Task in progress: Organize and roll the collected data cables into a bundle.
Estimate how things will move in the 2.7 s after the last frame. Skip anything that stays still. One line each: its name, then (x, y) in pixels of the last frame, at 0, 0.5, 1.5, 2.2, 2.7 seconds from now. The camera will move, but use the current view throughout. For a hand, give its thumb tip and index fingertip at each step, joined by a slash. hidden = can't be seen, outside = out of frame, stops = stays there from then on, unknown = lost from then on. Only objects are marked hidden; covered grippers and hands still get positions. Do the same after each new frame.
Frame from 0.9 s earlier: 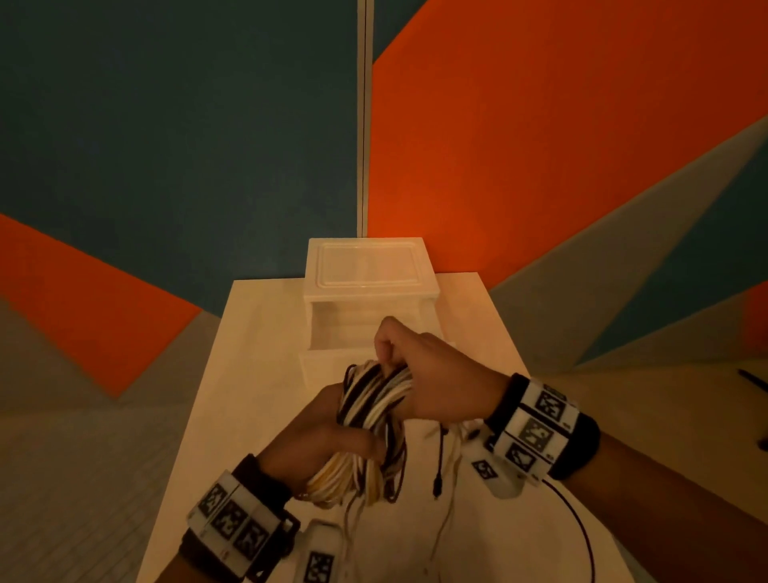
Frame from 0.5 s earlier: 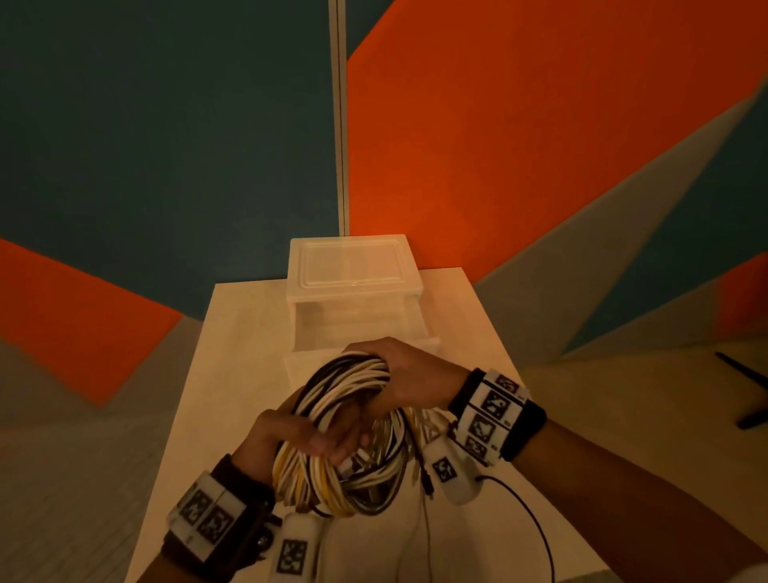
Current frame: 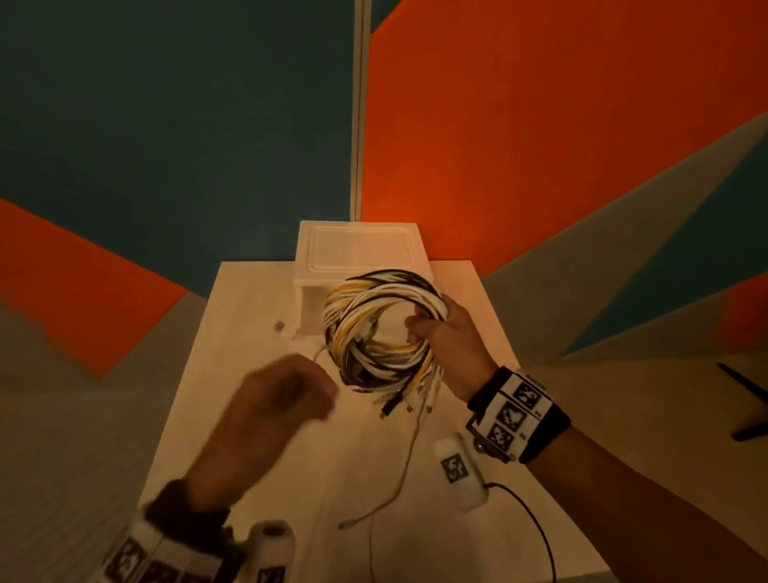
coiled bundle of white, black and yellow data cables: (383, 331) (383, 332) (373, 458) (373, 468) (358, 457)
left hand: (334, 395)/(334, 393) (396, 457)/(398, 411) (346, 421)/(355, 413) (362, 464)/(369, 412) (345, 449)/(356, 427)
right hand: (411, 323)/(413, 316) (402, 339)/(410, 328) (400, 443)/(405, 437) (385, 437)/(378, 408) (369, 439)/(355, 392)

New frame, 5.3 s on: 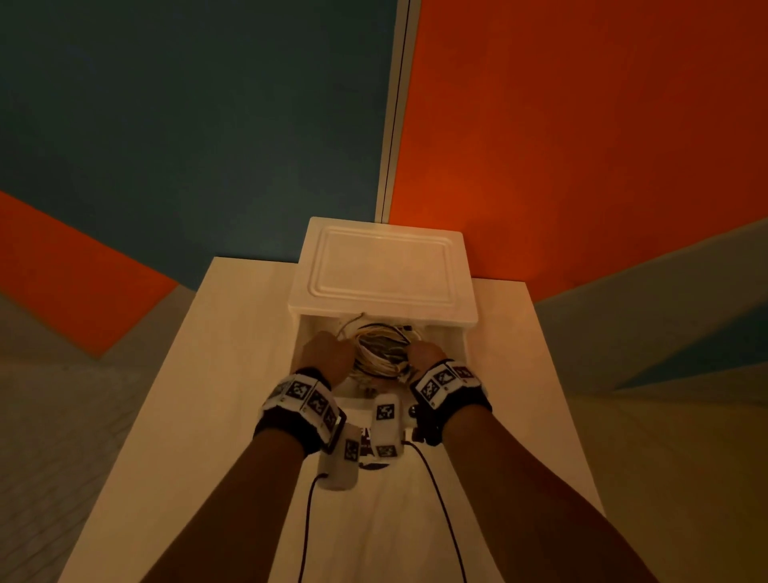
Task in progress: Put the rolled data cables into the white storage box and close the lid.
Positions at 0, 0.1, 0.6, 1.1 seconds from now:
left hand: (345, 345)/(341, 356) (355, 347)/(352, 352) (353, 372)/(354, 351) unknown
right hand: (411, 347)/(415, 345) (402, 353)/(410, 349) (392, 355)/(415, 339) unknown

